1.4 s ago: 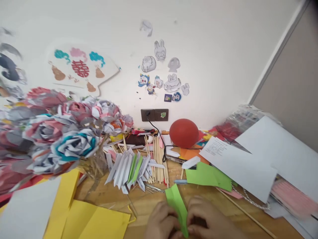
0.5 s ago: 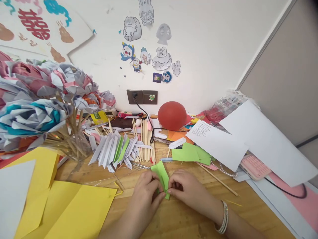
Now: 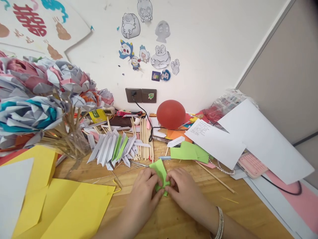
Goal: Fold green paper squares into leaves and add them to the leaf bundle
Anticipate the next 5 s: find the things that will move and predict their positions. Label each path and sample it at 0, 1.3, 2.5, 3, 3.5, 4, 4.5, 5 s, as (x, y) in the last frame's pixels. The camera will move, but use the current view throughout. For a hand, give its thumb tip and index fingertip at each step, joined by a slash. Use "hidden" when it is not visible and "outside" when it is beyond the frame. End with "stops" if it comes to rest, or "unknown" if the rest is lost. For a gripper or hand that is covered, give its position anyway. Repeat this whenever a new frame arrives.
green paper folded into a leaf: (160, 175) (160, 176) (159, 183) (161, 180) (163, 178) (165, 184) (165, 180) (166, 179)
right hand: (170, 187)/(169, 187) (170, 182)/(167, 181) (157, 186)/(164, 189) unknown

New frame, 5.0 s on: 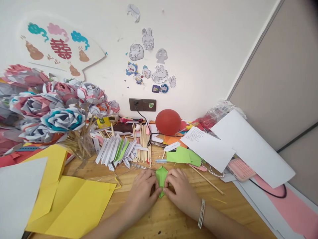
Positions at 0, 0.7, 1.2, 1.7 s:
left hand: (160, 187)/(157, 191) (158, 188)/(155, 190) (158, 188)/(154, 190) (150, 181)/(156, 173)
right hand: (166, 188)/(167, 189) (167, 207)/(164, 209) (173, 190)/(170, 193) (166, 200)/(165, 203)

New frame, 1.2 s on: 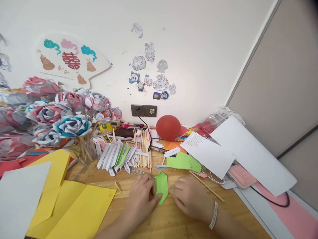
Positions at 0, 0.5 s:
left hand: (158, 194)/(154, 196) (150, 186)/(156, 179)
right hand: (173, 196)/(170, 199) (166, 206)/(165, 210)

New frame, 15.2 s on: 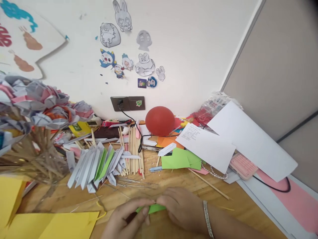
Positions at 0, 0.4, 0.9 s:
right hand: (164, 205)/(156, 207) (164, 205)/(155, 202) (167, 205)/(163, 209)

